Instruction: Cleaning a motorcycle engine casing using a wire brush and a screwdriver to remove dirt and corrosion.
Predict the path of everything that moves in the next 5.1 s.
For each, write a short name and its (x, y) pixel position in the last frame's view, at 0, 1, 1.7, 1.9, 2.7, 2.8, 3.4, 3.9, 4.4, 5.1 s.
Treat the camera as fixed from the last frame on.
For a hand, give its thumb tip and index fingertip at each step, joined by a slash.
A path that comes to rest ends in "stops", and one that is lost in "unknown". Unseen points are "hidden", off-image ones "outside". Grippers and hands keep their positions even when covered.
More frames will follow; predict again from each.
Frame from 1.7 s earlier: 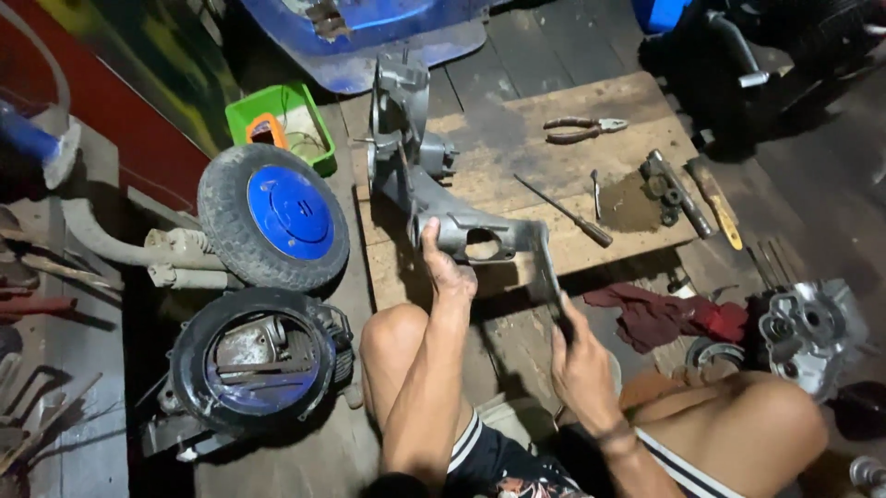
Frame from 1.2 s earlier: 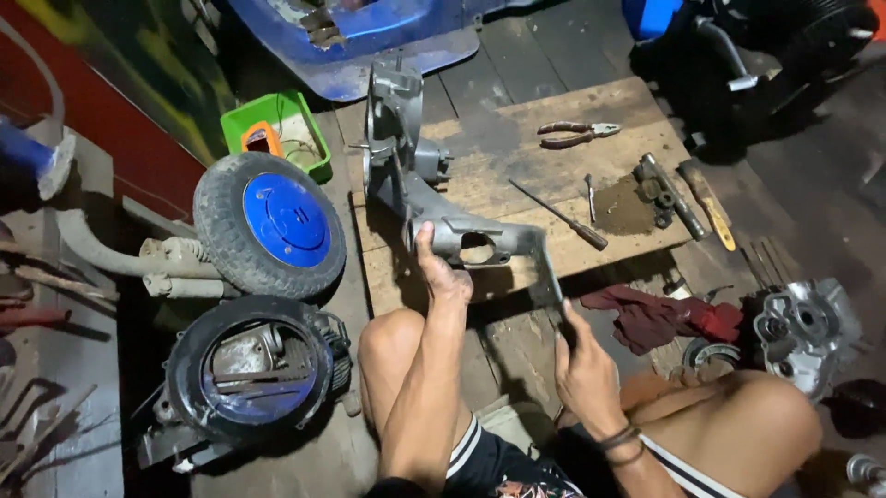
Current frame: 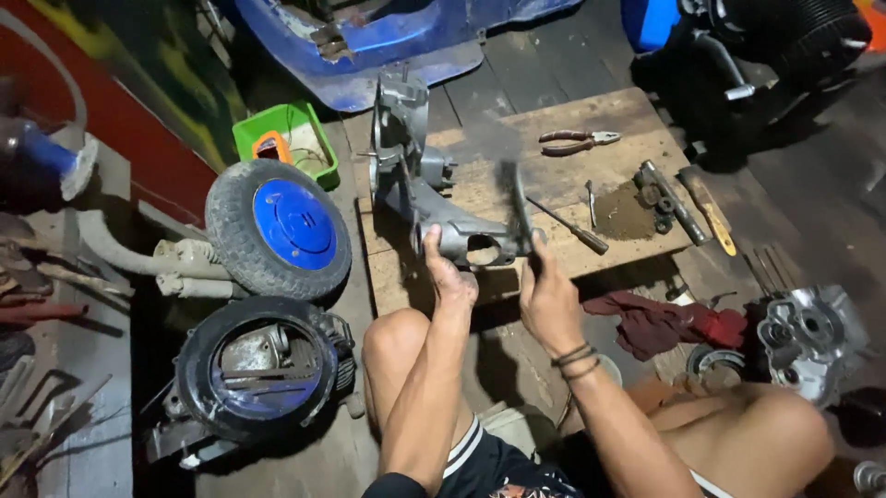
red-handled wire brush: (523, 219) (529, 226) (539, 286) (526, 226) (547, 267) (525, 214) (537, 241) (546, 267) (547, 286) (533, 212)
right hand: (527, 266)/(533, 235) (533, 283)/(541, 257) (542, 329)/(551, 301) (527, 275)/(537, 248) (540, 306)/(553, 284) (528, 271)/(537, 246) (533, 293)/(546, 269) (543, 313)/(555, 284) (545, 334)/(558, 302) (534, 267)/(545, 245)

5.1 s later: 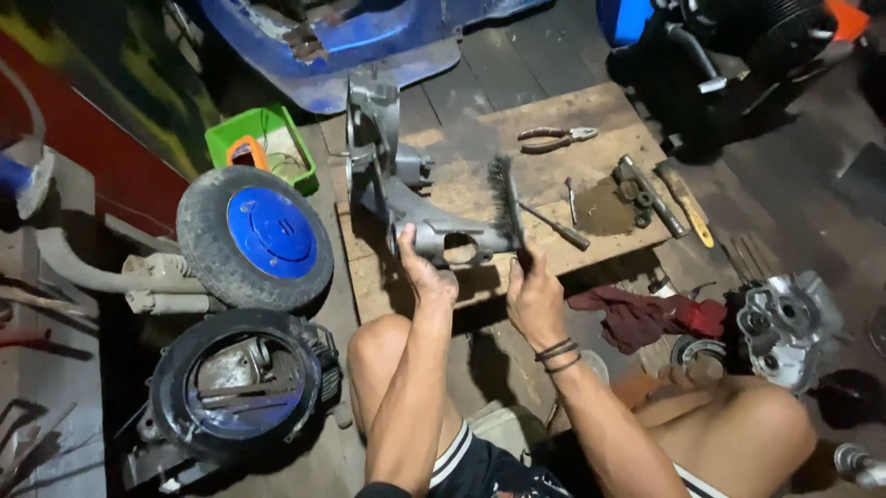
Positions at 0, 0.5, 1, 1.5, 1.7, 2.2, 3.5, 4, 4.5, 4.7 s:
red-handled wire brush: (512, 210) (520, 227) (552, 288) (498, 225) (509, 211) (540, 278) (544, 221) (481, 281) (467, 241) (542, 256)
left hand: (410, 212)/(408, 220) (407, 212)/(405, 221) (401, 222)/(403, 216) (409, 213)/(407, 220) (414, 213)/(412, 220) (405, 214)/(405, 221) (369, 230)/(392, 227) (367, 242)/(388, 233) (374, 233)/(397, 229) (368, 231)/(394, 230)
right hand: (516, 265)/(526, 243) (522, 274)/(534, 253) (551, 337)/(566, 311) (510, 287)/(511, 259) (522, 266)/(524, 237) (549, 331)/(553, 294) (538, 275)/(559, 239) (506, 314)/(507, 305) (497, 279)/(501, 263) (565, 288)/(571, 274)

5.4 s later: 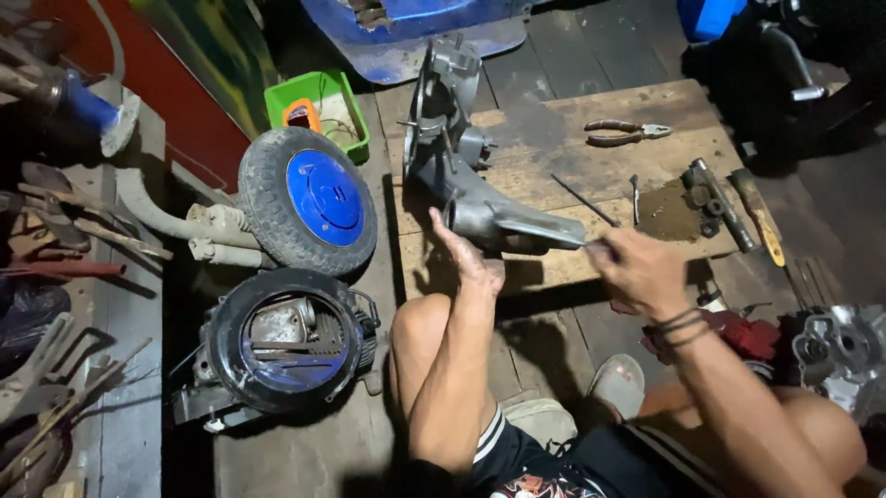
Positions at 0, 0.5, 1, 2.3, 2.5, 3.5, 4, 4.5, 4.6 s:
red-handled wire brush: (556, 237) (564, 237) (587, 239) (553, 232) (500, 232) (530, 236) (556, 233) (537, 229) (506, 221)
left hand: (436, 211)/(453, 215) (438, 212)/(452, 217) (434, 213)/(453, 214) (430, 218)/(446, 223) (429, 216)/(460, 201) (431, 233)/(445, 225) (439, 226)/(441, 230) (441, 218)/(437, 229) (422, 228)/(436, 223)
right hand: (601, 251)/(600, 249) (608, 255)/(618, 256) (628, 253)/(646, 254) (595, 255)/(600, 248) (541, 251)/(565, 251) (566, 250)/(582, 254) (591, 248)/(610, 253) (572, 256)/(579, 252) (544, 241)/(564, 243)

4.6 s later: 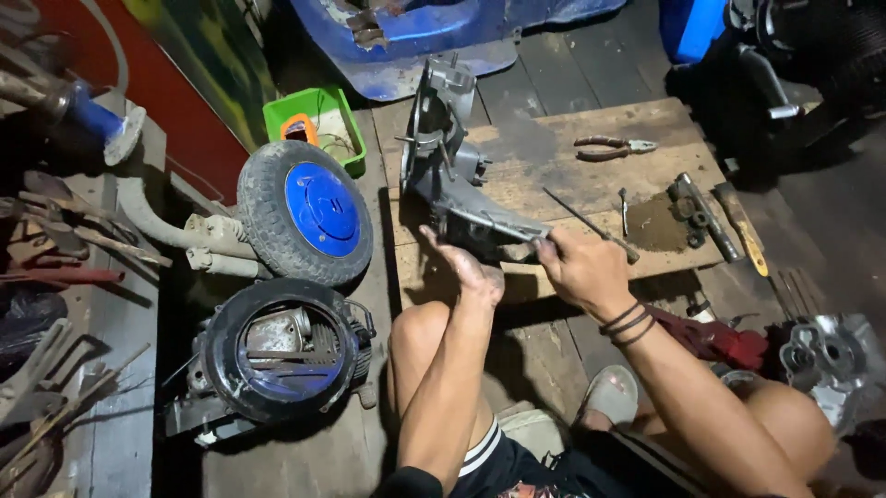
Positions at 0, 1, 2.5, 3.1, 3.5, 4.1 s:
grey metal engine casing: (451, 183) (449, 178) (449, 181) (449, 182) (454, 190) (456, 208)
red-handled wire brush: (498, 228) (531, 243) (492, 234) (519, 254) (648, 244) (588, 233)
left hand: (416, 235)/(430, 230) (416, 233)/(427, 231) (418, 222)/(435, 235) (417, 228)/(437, 236) (417, 222)/(443, 221) (433, 271)/(432, 282)
right hand: (536, 247)/(555, 250) (567, 259)/(581, 257) (510, 271)/(516, 256) (539, 290)/(544, 277) (647, 286)/(659, 275) (604, 275)/(611, 254)

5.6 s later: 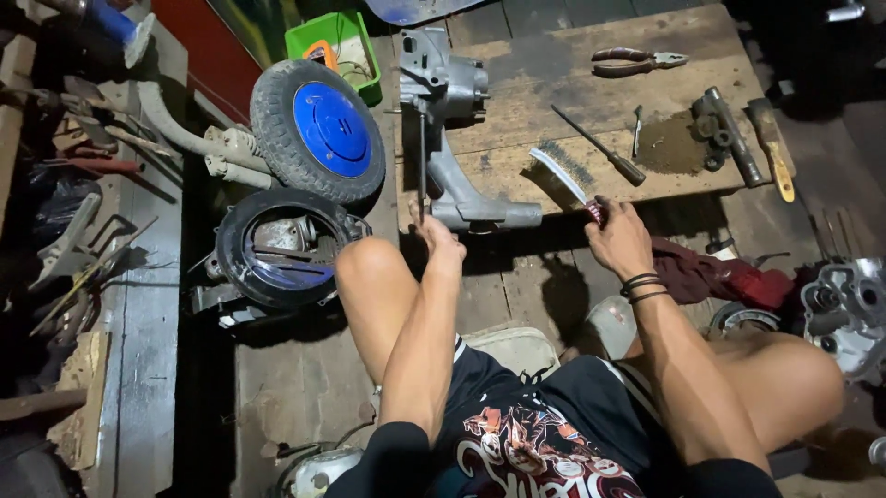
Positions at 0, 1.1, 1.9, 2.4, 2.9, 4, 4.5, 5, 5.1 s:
grey metal engine casing: (440, 141) (426, 139) (431, 139) (431, 139) (431, 139) (431, 137) (435, 129) (440, 118) (441, 119)
red-handled wire brush: (574, 184) (568, 172) (543, 148) (547, 149) (536, 141) (551, 153) stops
left hand: (409, 202)/(409, 219) (456, 205)/(422, 214) (430, 153)/(420, 113) (404, 159)/(383, 134) (411, 134)/(394, 120) (412, 192)/(399, 181) (419, 170)/(413, 168) (553, 202)/(523, 189) (555, 209)/(537, 186)
right hand: (592, 226)/(600, 201) (585, 210)/(594, 187) (569, 179)/(573, 157) (569, 173)/(573, 147) (553, 145)/(562, 129) (611, 165)/(612, 151) (650, 136)/(667, 138) (726, 122)/(740, 119) (710, 132)/(718, 133)

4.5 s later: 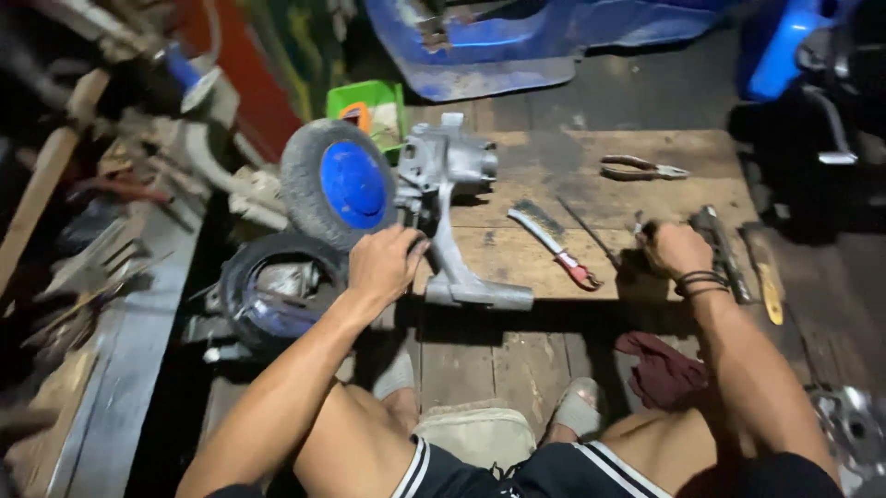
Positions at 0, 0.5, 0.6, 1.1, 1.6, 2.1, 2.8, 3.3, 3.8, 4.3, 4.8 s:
grey metal engine casing: (446, 208) (451, 201) (452, 201) (445, 199) (439, 201) (438, 206) (432, 204) stops
small thin cleaning brush: (640, 228) (640, 228) (640, 228) (640, 228) (635, 197) (554, 175) (428, 214) (430, 216) (432, 207) stops
left hand: (424, 245)/(419, 241) (544, 295)/(518, 277) (546, 301)/(532, 276) (491, 295)/(487, 265) (437, 270)/(426, 247) (414, 260)/(410, 253) (403, 257)/(400, 247) stops
right hand: (644, 242)/(660, 246) (714, 243)/(728, 241) (699, 248)/(708, 250) (638, 234)/(650, 241) (629, 199)/(649, 207) (542, 186)/(536, 172) (440, 225)/(447, 222) (441, 233)/(445, 223) (445, 217)/(446, 210) (441, 213)/(448, 208) (448, 215)/(451, 213)

